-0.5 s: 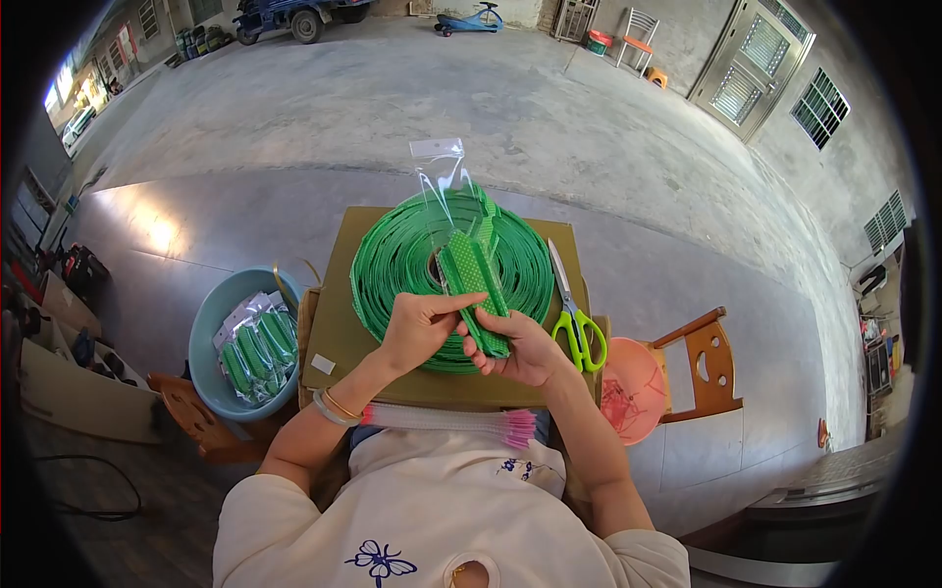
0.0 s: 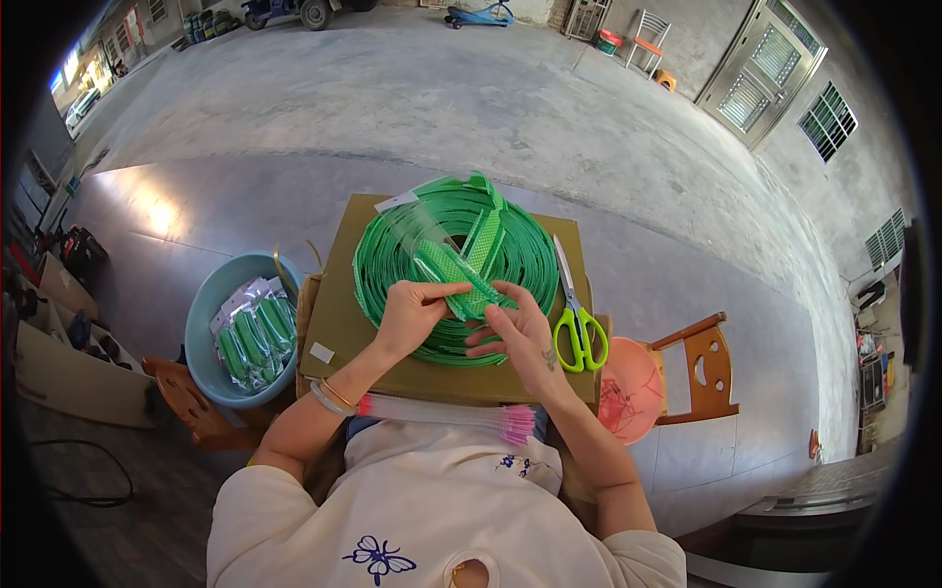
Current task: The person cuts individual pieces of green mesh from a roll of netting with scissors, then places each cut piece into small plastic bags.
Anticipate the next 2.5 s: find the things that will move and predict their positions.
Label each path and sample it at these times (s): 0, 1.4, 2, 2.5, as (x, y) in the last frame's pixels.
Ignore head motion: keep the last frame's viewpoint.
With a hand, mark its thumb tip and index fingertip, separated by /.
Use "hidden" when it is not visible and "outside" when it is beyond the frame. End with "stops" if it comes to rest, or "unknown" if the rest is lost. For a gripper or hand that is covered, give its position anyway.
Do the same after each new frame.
clear plastic bag with white header: (433, 253) (418, 277) (488, 259) (456, 291)
folded green mesh piece: (458, 281) (424, 283) (486, 257) (456, 292)
left hand: (443, 303)/(468, 286) (409, 270)/(405, 251) (449, 299)/(457, 311) (470, 354)/(478, 361)
right hand: (492, 307)/(479, 301) (456, 355)/(461, 309) (474, 313)/(471, 314) (482, 349)/(489, 329)

